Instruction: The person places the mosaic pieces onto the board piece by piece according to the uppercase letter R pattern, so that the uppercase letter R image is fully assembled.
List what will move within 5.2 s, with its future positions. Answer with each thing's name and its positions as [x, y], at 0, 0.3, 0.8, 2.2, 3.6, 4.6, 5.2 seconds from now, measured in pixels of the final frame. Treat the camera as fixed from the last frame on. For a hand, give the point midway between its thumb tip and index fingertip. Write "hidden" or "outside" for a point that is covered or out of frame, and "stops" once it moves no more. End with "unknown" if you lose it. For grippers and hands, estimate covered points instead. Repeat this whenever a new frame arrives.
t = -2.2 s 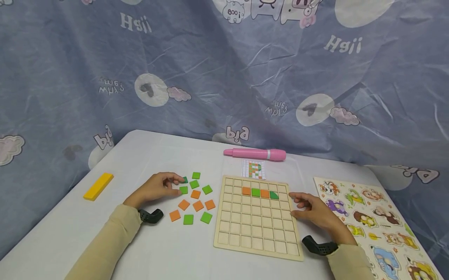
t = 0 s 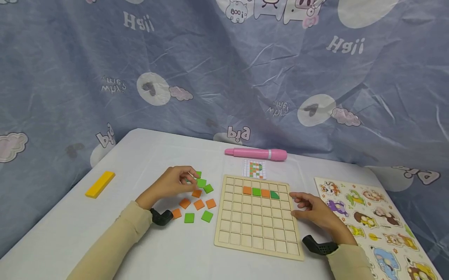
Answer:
light green square tile: [201, 183] [218, 185] [238, 191] [247, 199] stops
left hand: [202, 185] [220, 186] [241, 192] [249, 200] [188, 193] [178, 214] [178, 216]

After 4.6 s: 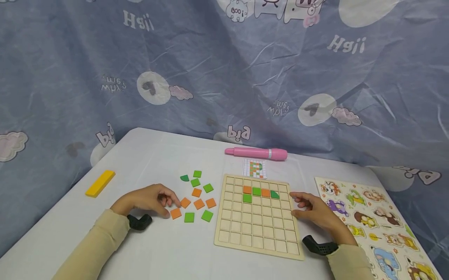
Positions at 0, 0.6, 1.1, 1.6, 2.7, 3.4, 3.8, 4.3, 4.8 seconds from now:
orange square tile: [175, 213] [175, 215] [177, 209] [182, 198] [238, 199] [245, 206] stops
left hand: [178, 214] [178, 216] [178, 212] [183, 200] [241, 201] [248, 208] [249, 209] [246, 208] [222, 203]

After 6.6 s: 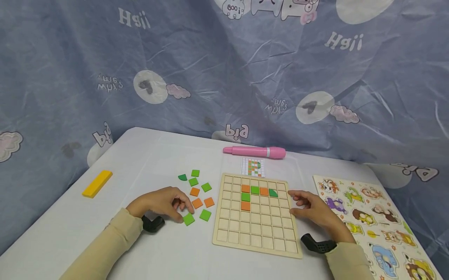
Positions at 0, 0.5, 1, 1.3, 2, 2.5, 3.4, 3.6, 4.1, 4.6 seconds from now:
light green square tile: [188, 219] [189, 220] [191, 218] [196, 213] [224, 201] [244, 201] [252, 205] [254, 206] stops
left hand: [191, 219] [190, 221] [192, 220] [197, 214] [225, 202] [245, 204] [256, 207] [258, 207] [258, 209] [254, 207]

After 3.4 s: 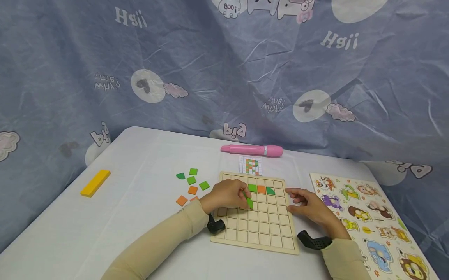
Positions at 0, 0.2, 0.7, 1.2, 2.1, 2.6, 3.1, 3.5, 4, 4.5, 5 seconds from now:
orange square tile: hidden hidden hidden hidden [181, 201] [181, 201] [181, 201] [181, 201] [181, 201] [182, 191] [184, 185]
left hand: [253, 205] [255, 205] [255, 206] [252, 204] [200, 187] [191, 185] [186, 194] [184, 202] [183, 203] [185, 193] [185, 186]

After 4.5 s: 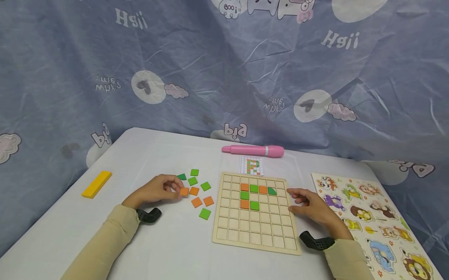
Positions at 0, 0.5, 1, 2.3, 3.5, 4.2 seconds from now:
orange square tile: [184, 192] [186, 186] [199, 182] [257, 197] [265, 207] [265, 207]
left hand: [186, 194] [187, 187] [201, 184] [261, 198] [267, 209] [255, 198]

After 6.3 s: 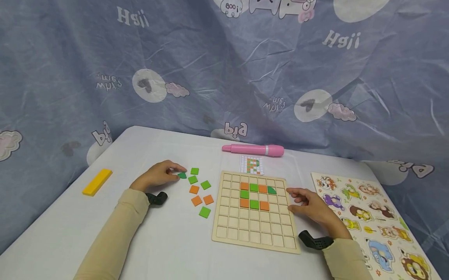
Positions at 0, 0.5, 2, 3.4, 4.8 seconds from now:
dark green quarter-circle tile: [182, 175] [183, 177] [217, 174] [274, 201] [274, 206]
left hand: [186, 175] [186, 176] [220, 176] [277, 204] [276, 208]

